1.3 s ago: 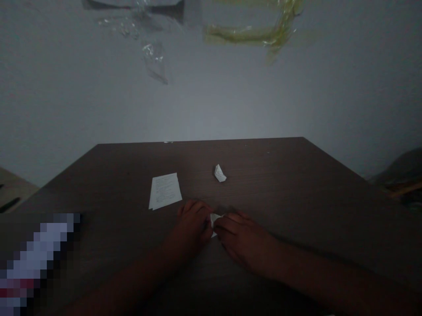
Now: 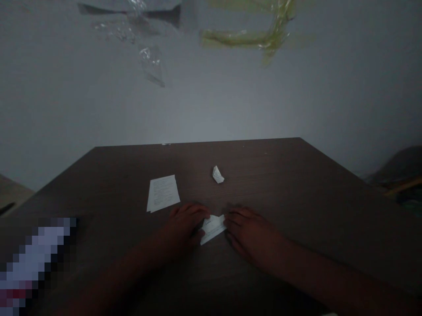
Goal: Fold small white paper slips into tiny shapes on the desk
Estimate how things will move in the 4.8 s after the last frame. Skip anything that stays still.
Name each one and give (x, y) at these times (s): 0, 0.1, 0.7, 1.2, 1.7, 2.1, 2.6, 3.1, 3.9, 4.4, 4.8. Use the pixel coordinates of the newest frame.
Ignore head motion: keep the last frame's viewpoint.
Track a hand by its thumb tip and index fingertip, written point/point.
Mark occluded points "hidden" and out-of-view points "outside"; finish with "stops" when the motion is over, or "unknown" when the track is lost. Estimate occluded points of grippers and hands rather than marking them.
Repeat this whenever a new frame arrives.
white paper slip: (212, 227) (215, 228) (218, 228) (220, 227) (219, 229) (219, 228) (219, 231) (227, 206) (215, 225) (212, 231) (215, 223)
left hand: (198, 231)/(211, 222) (201, 236)/(212, 226) (207, 235)/(214, 231) (205, 234)/(215, 230) (205, 239)/(214, 229) (205, 238)/(214, 228) (203, 238)/(215, 220) (203, 223)/(212, 208) (209, 245)/(215, 231) (202, 245)/(220, 231) (206, 231)/(210, 234)
right hand: (229, 234)/(222, 230) (229, 231)/(221, 222) (220, 226)/(221, 219) (215, 243)/(218, 219) (221, 226)/(220, 213) (226, 207)/(229, 203) (225, 224)/(224, 219) (233, 211)/(229, 214) (227, 235)/(219, 230) (222, 236)/(217, 235) (224, 228)/(223, 233)

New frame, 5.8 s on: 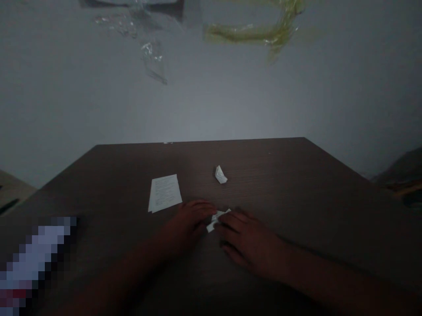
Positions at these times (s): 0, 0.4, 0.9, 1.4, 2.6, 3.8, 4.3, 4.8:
left hand: (202, 220)/(218, 216) (200, 225)/(216, 225) (209, 231)/(216, 227) (207, 232)/(214, 225) (209, 229)/(214, 224) (207, 228)/(214, 222) (210, 227)/(219, 220) (211, 224)/(218, 225)
right hand: (222, 247)/(212, 230) (217, 265)/(209, 229) (217, 268)/(210, 229) (221, 251)/(216, 221) (219, 254)/(217, 225) (229, 228)/(225, 210) (222, 229)/(219, 221) (223, 225)/(222, 228)

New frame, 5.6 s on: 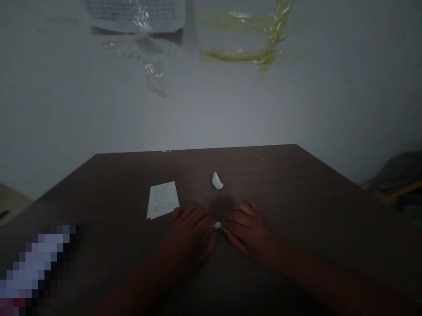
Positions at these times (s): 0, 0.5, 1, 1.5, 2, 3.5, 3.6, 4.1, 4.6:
white paper slip: (217, 226) (222, 228) (219, 237) (228, 230) (222, 230) (220, 230) (220, 232) (220, 230) (220, 237)
left hand: (203, 230)/(212, 227) (208, 229)/(213, 239) (204, 228)/(213, 233) (209, 241)/(229, 240) (206, 232)/(217, 235) (209, 229)/(217, 235) (210, 230)/(215, 237) (204, 228)/(207, 235) (204, 240)/(210, 246)
right hand: (224, 228)/(221, 231) (232, 222)/(230, 229) (221, 236)/(223, 236) (220, 230)/(222, 226) (227, 228)/(225, 231) (225, 230)/(226, 237) (225, 230)/(226, 237) (226, 228)/(229, 234) (225, 236)/(227, 243)

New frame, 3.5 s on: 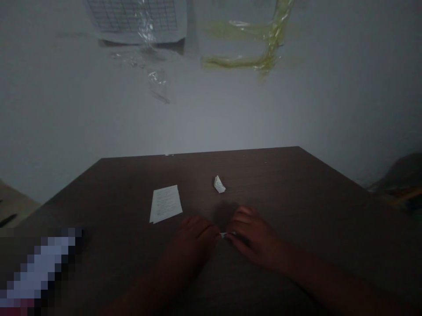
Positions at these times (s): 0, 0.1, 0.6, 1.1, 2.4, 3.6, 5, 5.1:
left hand: (212, 233)/(219, 239) (213, 234)/(218, 241) (207, 232)/(210, 239) (207, 244)/(213, 250) (203, 239)/(210, 242) (203, 240)/(214, 236) (203, 238)/(208, 236) (203, 237)/(208, 235)
right hand: (228, 234)/(229, 241) (228, 234)/(229, 242) (229, 232)/(232, 238) (228, 240)/(230, 247) (228, 238)/(220, 235) (229, 235)/(227, 239) (233, 234)/(231, 240) (233, 233)/(232, 240)

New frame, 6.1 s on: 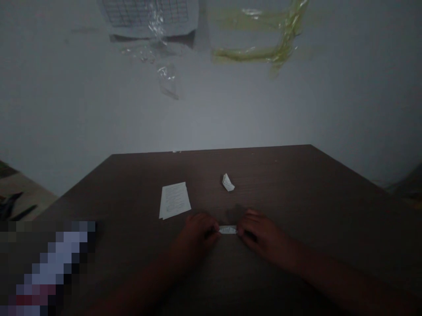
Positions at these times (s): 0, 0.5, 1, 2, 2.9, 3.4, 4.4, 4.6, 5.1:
left hand: (212, 234)/(217, 235) (213, 231)/(218, 234) (213, 230)/(218, 232) (214, 230)/(218, 233) (213, 228)/(219, 228) (213, 226)/(218, 228) (213, 235)/(214, 235) stops
right hand: (240, 232)/(240, 240) (242, 229)/(239, 234) (238, 228)/(237, 227) (241, 230)/(239, 231) (237, 228)/(236, 231) (235, 226)/(235, 227) (238, 230)/(236, 231) (238, 230)/(235, 227) (238, 230)/(235, 232)

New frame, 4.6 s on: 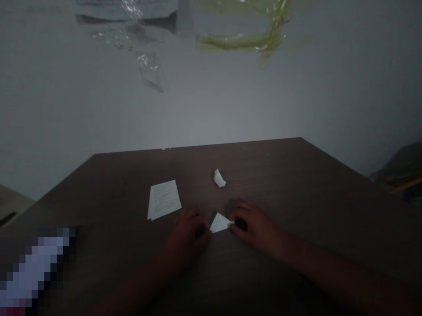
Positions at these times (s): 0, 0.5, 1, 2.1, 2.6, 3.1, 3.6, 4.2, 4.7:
white paper slip: (220, 224) (221, 226) (219, 225) (223, 231) (219, 232) (217, 239) (215, 249) (218, 247) (219, 245)
left hand: (205, 233)/(207, 233) (205, 232)/(209, 233) (204, 229)/(210, 228) (214, 245)/(223, 246) (214, 241)/(223, 237) (208, 242)/(220, 237) (204, 244)/(210, 244) (199, 246)/(210, 246) (208, 247)/(214, 249)
right hand: (231, 227)/(228, 224) (230, 227)/(228, 229) (229, 224)/(227, 225) (224, 250)/(218, 219) (225, 262)/(216, 233) (226, 259)/(217, 237) (225, 260)/(220, 239) (221, 260)/(217, 249) (223, 247)/(225, 252)

